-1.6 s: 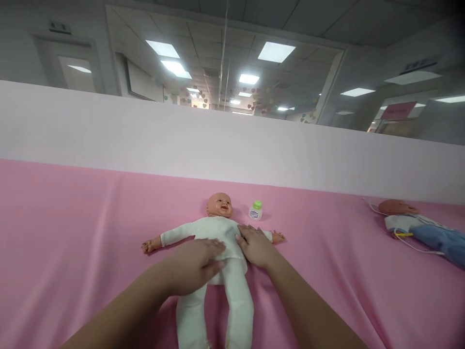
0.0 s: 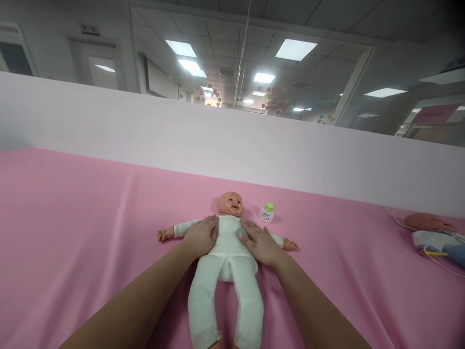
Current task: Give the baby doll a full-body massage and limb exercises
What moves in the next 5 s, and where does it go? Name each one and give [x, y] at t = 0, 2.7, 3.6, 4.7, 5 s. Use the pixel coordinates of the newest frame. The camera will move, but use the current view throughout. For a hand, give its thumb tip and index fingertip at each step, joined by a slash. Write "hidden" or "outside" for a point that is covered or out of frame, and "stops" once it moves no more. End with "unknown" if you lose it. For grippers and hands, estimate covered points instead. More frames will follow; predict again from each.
right hand: [238, 236]/[240, 222] [285, 233]/[283, 227] [282, 225]/[281, 226] [280, 223]/[283, 231] [279, 227]/[279, 228]

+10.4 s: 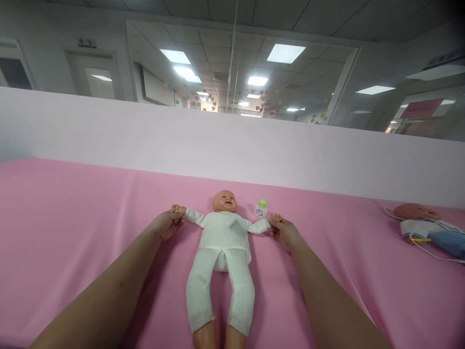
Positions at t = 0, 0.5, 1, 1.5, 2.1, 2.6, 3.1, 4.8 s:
left hand: [185, 211]/[181, 211] [189, 208]/[189, 212] [192, 207]/[190, 210] [213, 231]/[221, 224] [213, 227]/[217, 218] [185, 213]/[182, 212] [196, 207]/[194, 207] [191, 208]/[191, 211]
right hand: [267, 220]/[270, 221] [266, 222]/[268, 221] [266, 219]/[269, 215] [241, 240]/[227, 229] [243, 227]/[240, 218] [269, 223]/[271, 224] [264, 219]/[270, 212] unknown

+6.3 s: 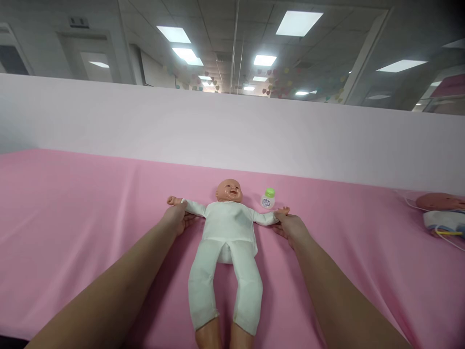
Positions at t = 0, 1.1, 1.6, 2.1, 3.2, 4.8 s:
left hand: [187, 202]/[190, 204] [214, 225]/[222, 212] [192, 200]/[192, 202] [191, 199]/[191, 200] [207, 211]/[208, 206] [213, 219]/[217, 210]
right hand: [273, 213]/[276, 214] [252, 232]/[239, 225] [273, 208]/[276, 208] [273, 209]/[281, 206] [262, 213]/[262, 206] [251, 227]/[241, 215]

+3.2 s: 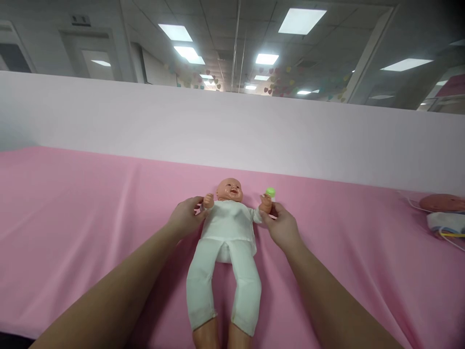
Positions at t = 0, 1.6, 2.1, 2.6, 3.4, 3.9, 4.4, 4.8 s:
left hand: [207, 210]/[208, 205] [212, 218]/[217, 209] [187, 199]/[188, 201] [194, 197]/[194, 199] [214, 216]/[216, 210] [187, 197]/[186, 201] [192, 199]/[189, 202] [210, 218]/[214, 209]
right hand: [262, 213]/[262, 206] [251, 227]/[241, 214] [276, 211]/[280, 212] [269, 208]/[279, 199] [250, 227]/[239, 219] [274, 209]/[282, 204] unknown

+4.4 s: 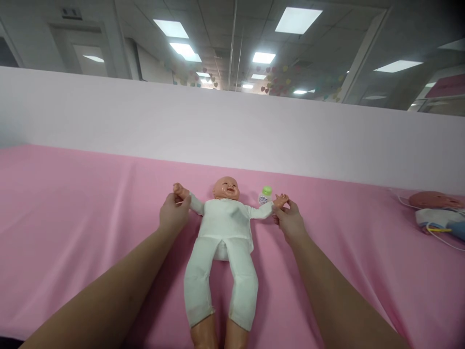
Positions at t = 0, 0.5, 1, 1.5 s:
left hand: [189, 198]/[186, 201] [208, 216]/[212, 208] [208, 215]/[211, 205] [182, 200]/[180, 203]

